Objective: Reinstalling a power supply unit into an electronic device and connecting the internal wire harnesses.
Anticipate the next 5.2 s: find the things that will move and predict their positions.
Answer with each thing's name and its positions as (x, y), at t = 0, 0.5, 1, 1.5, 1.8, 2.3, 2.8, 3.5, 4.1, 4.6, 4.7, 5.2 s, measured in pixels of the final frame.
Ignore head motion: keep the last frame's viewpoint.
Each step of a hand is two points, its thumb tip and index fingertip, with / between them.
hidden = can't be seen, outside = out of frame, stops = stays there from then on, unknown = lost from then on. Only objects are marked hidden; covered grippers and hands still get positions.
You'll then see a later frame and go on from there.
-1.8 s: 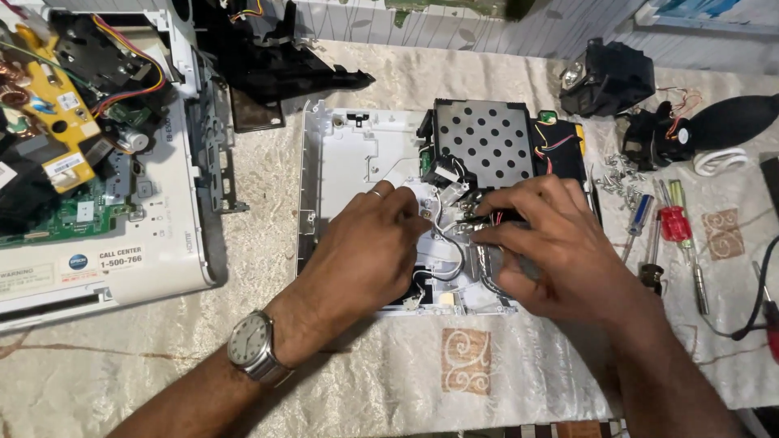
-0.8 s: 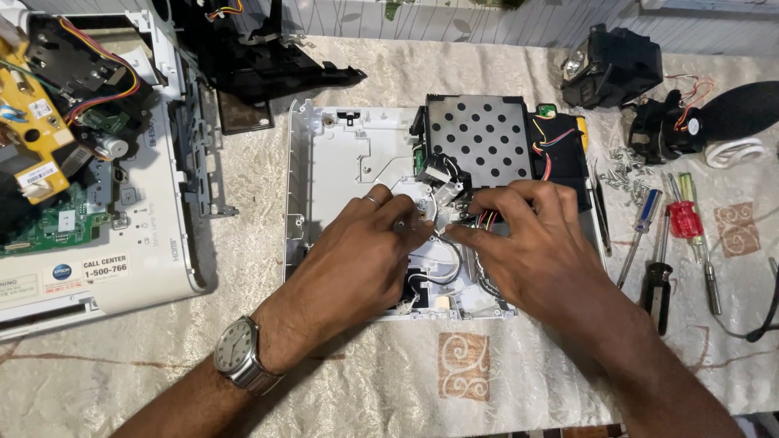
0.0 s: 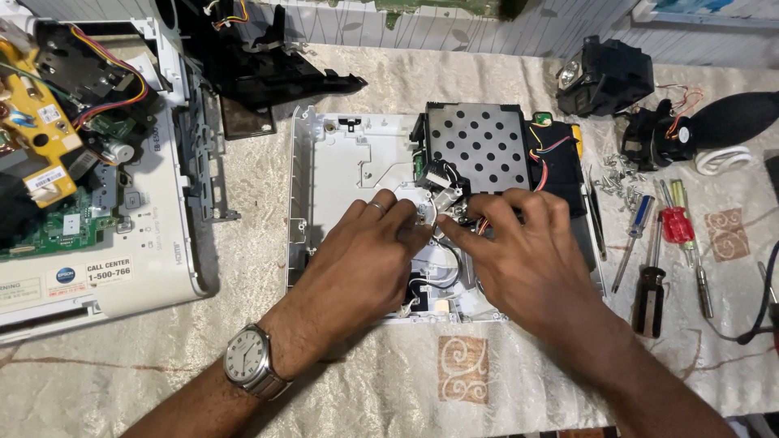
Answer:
black and white wire harness: (447, 246) (449, 250) (450, 249) (447, 253) (448, 252) (447, 253) (446, 259) (439, 268) (435, 265) stops
left hand: (411, 264)/(430, 231) (406, 265)/(426, 233) (404, 268)/(427, 242) (400, 263)/(422, 235) (409, 269)/(424, 251) (407, 265)/(427, 250) (425, 278)/(409, 277) (418, 304)/(414, 284) (413, 289)/(414, 281) (422, 312)/(395, 307) (414, 290)/(388, 315) (416, 272)/(417, 269)
right hand: (475, 263)/(443, 224) (498, 260)/(441, 215) (470, 271)/(440, 241) (463, 286)/(452, 272) (474, 301)/(451, 287) (488, 310)/(446, 276) (480, 291)/(462, 270) (463, 275)/(463, 259) (453, 286)/(466, 265) (446, 279)/(460, 266) stops

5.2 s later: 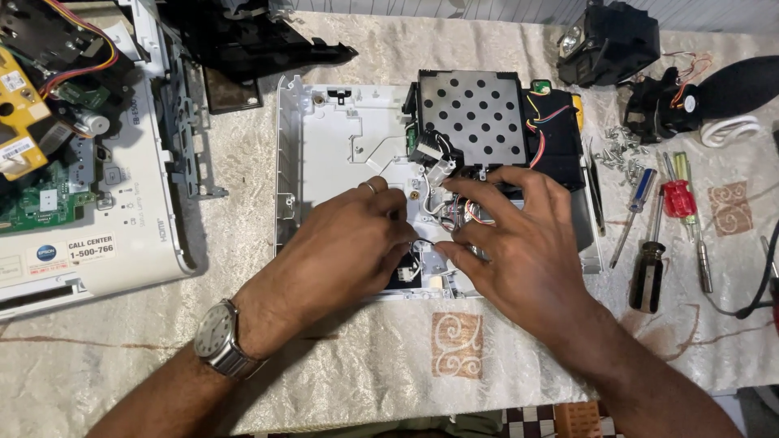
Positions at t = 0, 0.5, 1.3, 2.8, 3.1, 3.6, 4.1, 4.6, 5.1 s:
black and white wire harness: (425, 241) (429, 237) (433, 241) (435, 246) (439, 247) stops
left hand: (409, 248)/(410, 246) (405, 265)/(395, 264) (393, 262)/(420, 240) (390, 278)/(414, 242) (404, 261)/(423, 241) (410, 248)/(424, 249) (407, 257)/(421, 257) (418, 258)/(425, 251) (411, 250)/(436, 226)
right hand: (436, 251)/(458, 242) (437, 250)/(452, 242) (438, 250)/(452, 243) (442, 249)/(449, 241) (444, 247)/(453, 242) (449, 249)/(449, 240) stops

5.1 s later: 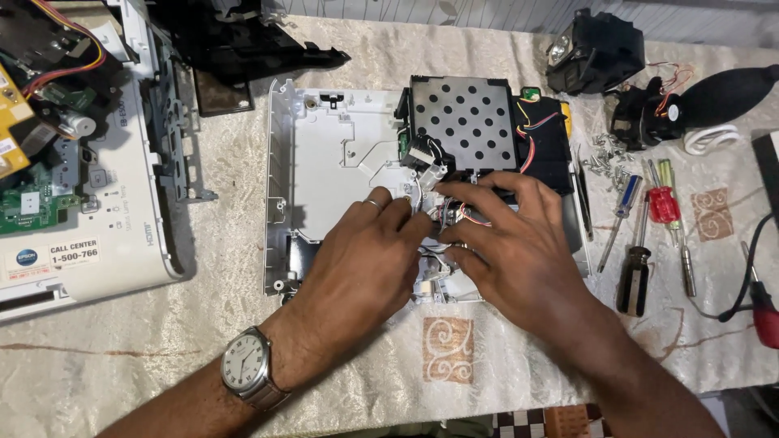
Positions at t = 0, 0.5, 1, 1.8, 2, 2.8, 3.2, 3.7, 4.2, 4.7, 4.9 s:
left hand: (403, 252)/(428, 229) (416, 275)/(425, 264) (407, 275)/(422, 265) (406, 283)/(426, 253) (392, 272)/(423, 262) outside outside (304, 356)/(361, 350) (301, 335)/(349, 326) (303, 304)/(340, 296) (315, 293)/(351, 279)
right hand: (444, 251)/(445, 239) (462, 245)/(447, 233) (456, 255)/(448, 244) (453, 237)/(451, 229) (459, 258)/(450, 243) (455, 257)/(417, 222) (459, 249)/(416, 221) (455, 242)/(415, 220) (469, 233)/(414, 197) (458, 250)/(417, 215) (497, 236)/(458, 221)

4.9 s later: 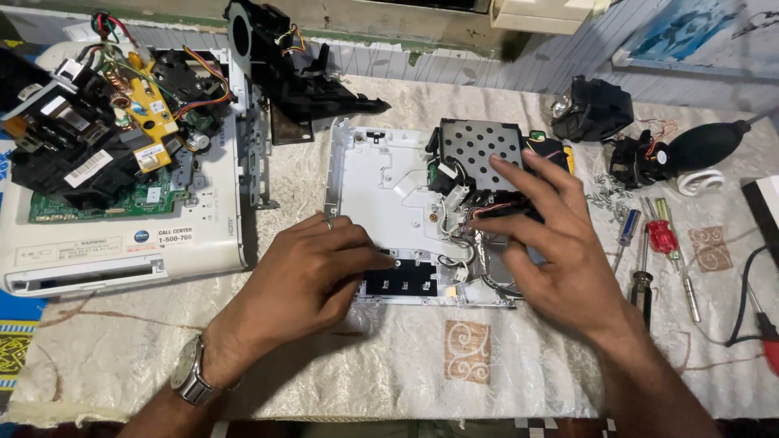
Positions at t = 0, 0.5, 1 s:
left hand: (360, 275)/(389, 266) (396, 233)/(444, 197) (416, 229)/(446, 213)
right hand: (509, 239)/(477, 224) (533, 223)/(504, 215) (526, 225)/(499, 217)

